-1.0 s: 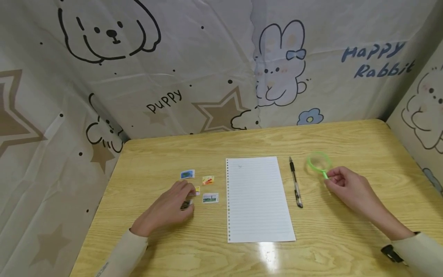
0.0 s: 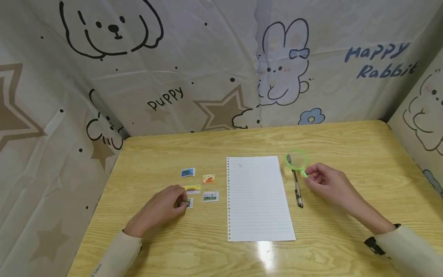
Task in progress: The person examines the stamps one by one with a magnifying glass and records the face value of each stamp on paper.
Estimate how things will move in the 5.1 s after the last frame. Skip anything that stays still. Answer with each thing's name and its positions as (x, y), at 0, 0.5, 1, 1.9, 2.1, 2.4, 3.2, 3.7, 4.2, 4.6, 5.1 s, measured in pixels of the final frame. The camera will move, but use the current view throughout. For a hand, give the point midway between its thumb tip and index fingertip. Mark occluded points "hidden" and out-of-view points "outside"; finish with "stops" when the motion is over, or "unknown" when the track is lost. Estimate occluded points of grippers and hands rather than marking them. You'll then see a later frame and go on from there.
green magnifying glass: (298, 162) (271, 166) (249, 170) (208, 188) (206, 191) (200, 197) (191, 203) (191, 202) (205, 190) (212, 185) (229, 177)
right hand: (302, 176) (281, 180) (260, 184) (223, 199) (220, 200) (216, 205) (207, 211) (208, 210) (217, 201) (225, 197) (239, 191)

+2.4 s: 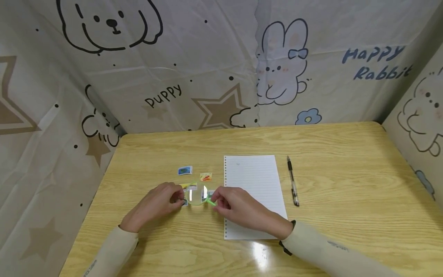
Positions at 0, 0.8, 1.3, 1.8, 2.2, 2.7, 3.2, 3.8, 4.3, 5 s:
green magnifying glass: (198, 195) (188, 201) (189, 200) (203, 188) (210, 183) (227, 176) (249, 170) (275, 167) (297, 167) (312, 172)
right hand: (213, 204) (205, 210) (206, 208) (215, 200) (222, 195) (237, 190) (257, 185) (281, 183) (298, 184) (312, 184)

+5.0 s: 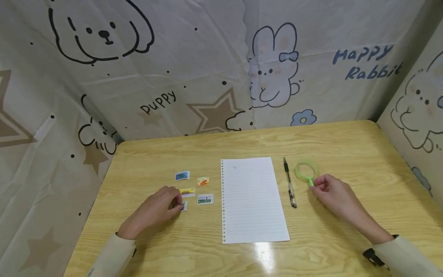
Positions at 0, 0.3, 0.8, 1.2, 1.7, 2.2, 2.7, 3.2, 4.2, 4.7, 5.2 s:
black pen: (289, 182) (289, 182) (289, 182) (289, 182) (289, 182) (289, 182) (287, 182) (285, 182) (275, 162) (291, 162) (280, 160)
left hand: (181, 204) (184, 201) (201, 199) (216, 197) (225, 199) (228, 199) stops
right hand: (308, 184) (310, 186) (309, 189) (309, 189) (308, 179) (291, 178) (284, 178) (281, 182) (278, 169) (281, 164) (264, 161)

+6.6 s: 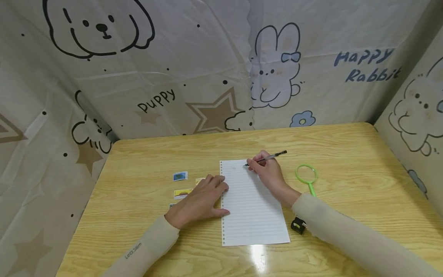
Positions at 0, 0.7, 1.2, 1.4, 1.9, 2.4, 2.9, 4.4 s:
black pen: (265, 158) (264, 159) (265, 159) (265, 159) (267, 159) (267, 158) (269, 157) (276, 161)
right hand: (249, 161) (248, 162) (250, 161) (250, 162) (251, 162) (252, 162) (251, 160) (270, 154)

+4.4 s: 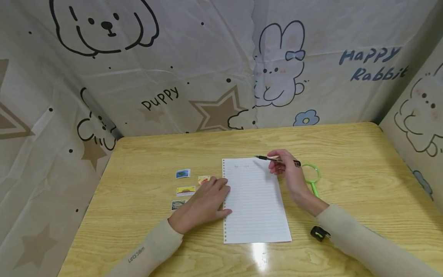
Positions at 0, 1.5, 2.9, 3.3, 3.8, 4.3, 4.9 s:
black pen: (278, 160) (294, 170) (295, 183) stops
left hand: (229, 199) (230, 200) (230, 200) (230, 200) (230, 201) (230, 199) (217, 193)
right hand: (273, 153) (285, 168) (284, 189) stops

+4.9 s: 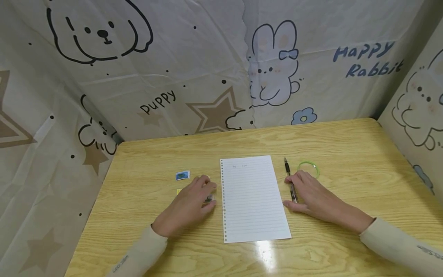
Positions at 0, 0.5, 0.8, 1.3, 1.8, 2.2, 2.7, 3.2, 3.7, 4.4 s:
green magnifying glass: (309, 168) (309, 168) (309, 168) (309, 168) (309, 168) (308, 172) (307, 172) (308, 171) (307, 168) (288, 156)
left hand: (216, 194) (202, 191) (196, 191) (190, 192) stops
right hand: (283, 190) (288, 182) (297, 182) (309, 183) (309, 182) (309, 184) (311, 186) (314, 184) (312, 180) (296, 170)

